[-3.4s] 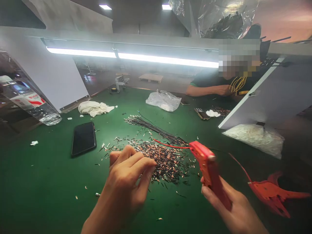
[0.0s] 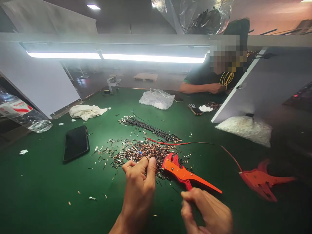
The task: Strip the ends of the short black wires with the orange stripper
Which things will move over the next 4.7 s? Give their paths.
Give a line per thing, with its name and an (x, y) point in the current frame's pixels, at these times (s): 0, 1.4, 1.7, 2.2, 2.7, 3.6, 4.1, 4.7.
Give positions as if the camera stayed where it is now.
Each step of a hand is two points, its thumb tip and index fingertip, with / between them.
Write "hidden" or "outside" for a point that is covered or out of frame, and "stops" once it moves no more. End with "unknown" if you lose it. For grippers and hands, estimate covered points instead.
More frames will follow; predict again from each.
orange wire stripper: (182, 174) (182, 174) (182, 174) (182, 174) (191, 163) (189, 172) (186, 178) (202, 172)
short black wire with blue sleeve: (147, 158) (149, 160) (154, 162) (126, 150) (127, 149) (155, 172) (163, 180) (164, 175)
left hand: (150, 159)/(152, 176) (163, 157)/(167, 168) (165, 163)/(170, 165) (139, 146)/(142, 146) (138, 146)/(143, 146) (159, 170)/(166, 151) (166, 176)/(172, 153) (165, 173)/(176, 157)
right hand: (189, 200)/(184, 206) (178, 199)/(171, 202) (172, 197)/(169, 175) (179, 186)/(186, 166) (196, 179)/(187, 171) (193, 217)/(177, 183) (196, 226)/(173, 197) (223, 203)/(194, 205)

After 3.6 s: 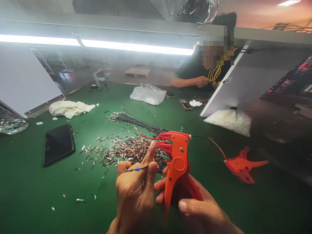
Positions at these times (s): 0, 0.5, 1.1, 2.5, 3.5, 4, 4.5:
orange wire stripper: (179, 165) (177, 171) (192, 163) (181, 170) (175, 174) (178, 176) (173, 165)
short black wire with blue sleeve: (145, 168) (153, 175) (155, 170) hidden hidden hidden hidden
left hand: (150, 166)/(156, 146) (156, 171)/(162, 148) (156, 168)/(166, 151) (142, 160)/(144, 162) (166, 176)/(164, 191) unknown
right hand: (182, 208)/(168, 177) (185, 216)/(164, 191) (210, 191)/(184, 196) (187, 190)/(165, 171) (174, 185)/(172, 199) (175, 186)/(177, 201) (182, 179)/(169, 177)

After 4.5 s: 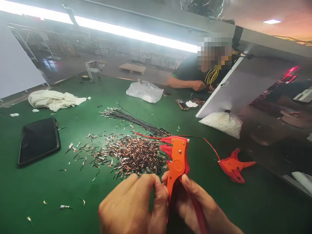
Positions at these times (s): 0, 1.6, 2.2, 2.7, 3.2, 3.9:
orange wire stripper: (178, 167) (186, 166) (191, 157) (185, 161) (187, 167) (184, 166)
right hand: (184, 181)/(170, 179) (195, 204)/(171, 198) (190, 204)/(173, 172) (194, 224)/(167, 179) (190, 223)/(174, 181) (191, 221)/(175, 187)

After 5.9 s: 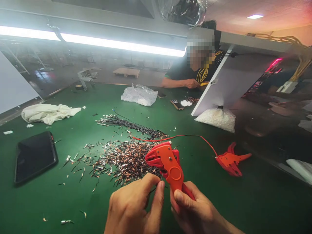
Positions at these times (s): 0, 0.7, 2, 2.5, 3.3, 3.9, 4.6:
orange wire stripper: (175, 174) (179, 167) (178, 167) (188, 163) (186, 182) (184, 195) (183, 193)
short black wire with blue sleeve: (153, 189) (153, 172) (156, 183) (168, 180) (133, 154) (141, 151) (143, 151)
left hand: (155, 184)/(159, 195) (150, 172)/(153, 184) (156, 188)/(162, 190) (170, 175)/(171, 193) (136, 148)/(132, 153) (136, 143)/(134, 152) (140, 145)/(140, 147)
right hand: (177, 188)/(178, 206) (182, 183)/(171, 198) (169, 193)/(168, 188) (177, 187)/(173, 183) (182, 233)/(169, 211) (178, 220)/(164, 219) outside/(165, 226)

